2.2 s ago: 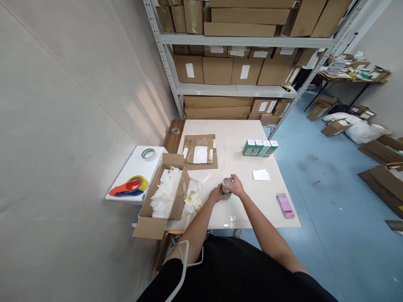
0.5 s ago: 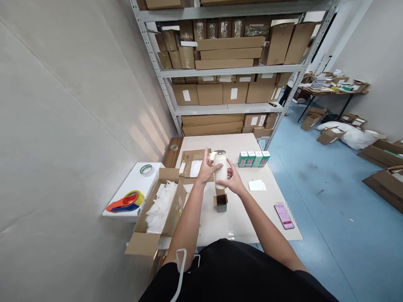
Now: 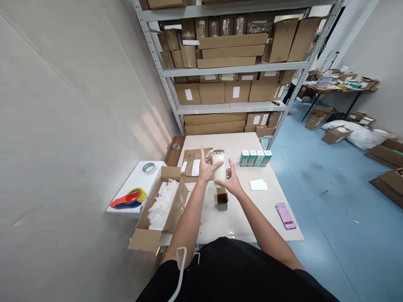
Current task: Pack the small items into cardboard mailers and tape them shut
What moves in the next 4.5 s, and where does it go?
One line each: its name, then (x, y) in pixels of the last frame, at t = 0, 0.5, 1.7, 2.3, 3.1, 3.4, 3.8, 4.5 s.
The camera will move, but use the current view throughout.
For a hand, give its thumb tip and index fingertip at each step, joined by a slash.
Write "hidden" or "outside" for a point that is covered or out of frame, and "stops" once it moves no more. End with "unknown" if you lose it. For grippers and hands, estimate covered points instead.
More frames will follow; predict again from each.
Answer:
white tumbler with metal lid: (219, 168) (217, 167) (221, 192) hidden hidden hidden hidden hidden
left hand: (222, 161)/(200, 147) (220, 162)/(206, 146) (221, 194)/(223, 181) (225, 205)/(225, 195) (220, 200)/(218, 191) (222, 205)/(222, 198) stops
right hand: (216, 181)/(229, 159) (217, 182)/(228, 159) (228, 207)/(225, 198) (229, 207)/(225, 198) (228, 211)/(224, 199) (229, 207)/(230, 194) (230, 210)/(227, 198) (230, 213)/(226, 200)

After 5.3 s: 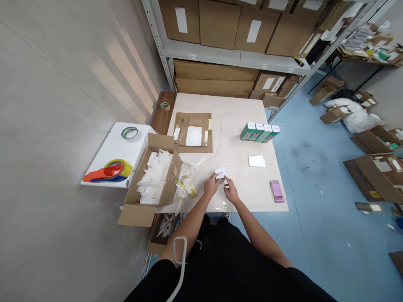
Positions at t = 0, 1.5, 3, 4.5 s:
small green and white product box: (220, 175) (209, 164) stops
orange and blue tape dispenser: (109, 172) (109, 172) (127, 171) (247, 190)
left hand: (220, 179)/(219, 174) (204, 171)/(206, 162) (98, 210)/(102, 202) (229, 170)/(228, 164)
right hand: (226, 189)/(224, 176) (214, 175)/(212, 164) (133, 180)/(132, 175) (244, 175)/(242, 171)

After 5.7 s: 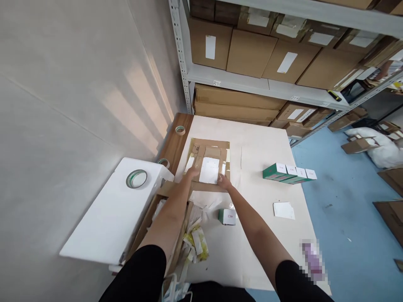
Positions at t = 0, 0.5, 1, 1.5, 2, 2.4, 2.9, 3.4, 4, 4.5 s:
brown cardboard mailer with white label: (210, 167) (210, 168) (219, 165) (241, 164) (275, 222) (283, 256) (259, 247) (254, 249) (263, 234) (270, 253)

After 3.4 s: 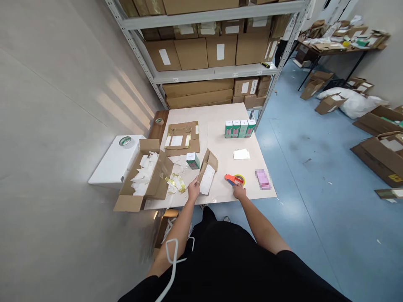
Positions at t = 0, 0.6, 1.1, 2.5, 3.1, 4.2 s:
brown cardboard mailer with white label: (208, 174) (215, 165) (221, 175) (213, 181) stops
left hand: (198, 182)/(199, 175) (212, 174)/(212, 170) (205, 159)/(204, 158) (202, 179)/(196, 176) (211, 186)/(204, 175) (210, 186)/(202, 177)
right hand: (235, 192)/(232, 187) (219, 184)/(217, 175) (237, 182)/(232, 177) (223, 175)/(224, 169) (222, 177)/(225, 168) (218, 184)/(223, 172)

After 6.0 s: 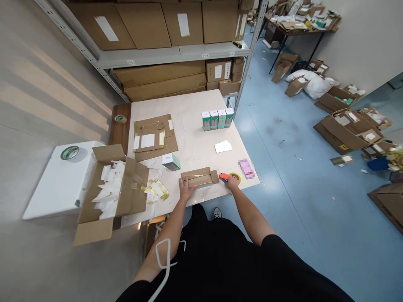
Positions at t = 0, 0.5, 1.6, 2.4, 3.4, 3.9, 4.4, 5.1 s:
orange and blue tape dispenser: (230, 178) (222, 163) (203, 178) (203, 178) (198, 179) (198, 180) (201, 178) (203, 177)
brown cardboard mailer with white label: (199, 178) (198, 179) hidden (190, 186) stops
right hand: (227, 182)/(229, 178) (223, 170)/(222, 166) (206, 185)/(207, 181) (205, 185)/(207, 180) (202, 182)/(201, 174) (200, 180)/(200, 173) (202, 177)/(206, 175) (204, 177)/(210, 175)

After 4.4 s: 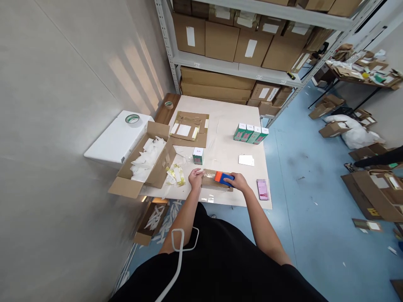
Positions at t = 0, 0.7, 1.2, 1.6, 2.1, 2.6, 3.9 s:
orange and blue tape dispenser: (224, 179) (224, 179) (223, 179) (223, 178) (229, 180) (251, 183) (241, 163)
left hand: (203, 170)/(199, 169) (199, 176)/(195, 176) (200, 179)/(196, 178) (211, 186)/(211, 170) (210, 185)/(210, 169) (209, 184)/(209, 169) (218, 167)/(221, 174)
right hand: (224, 179)/(227, 179) (224, 179)/(229, 180) (223, 178)/(229, 179) (222, 178)/(228, 178) (229, 180)/(234, 180) (253, 184)/(259, 183) (241, 162)/(246, 165)

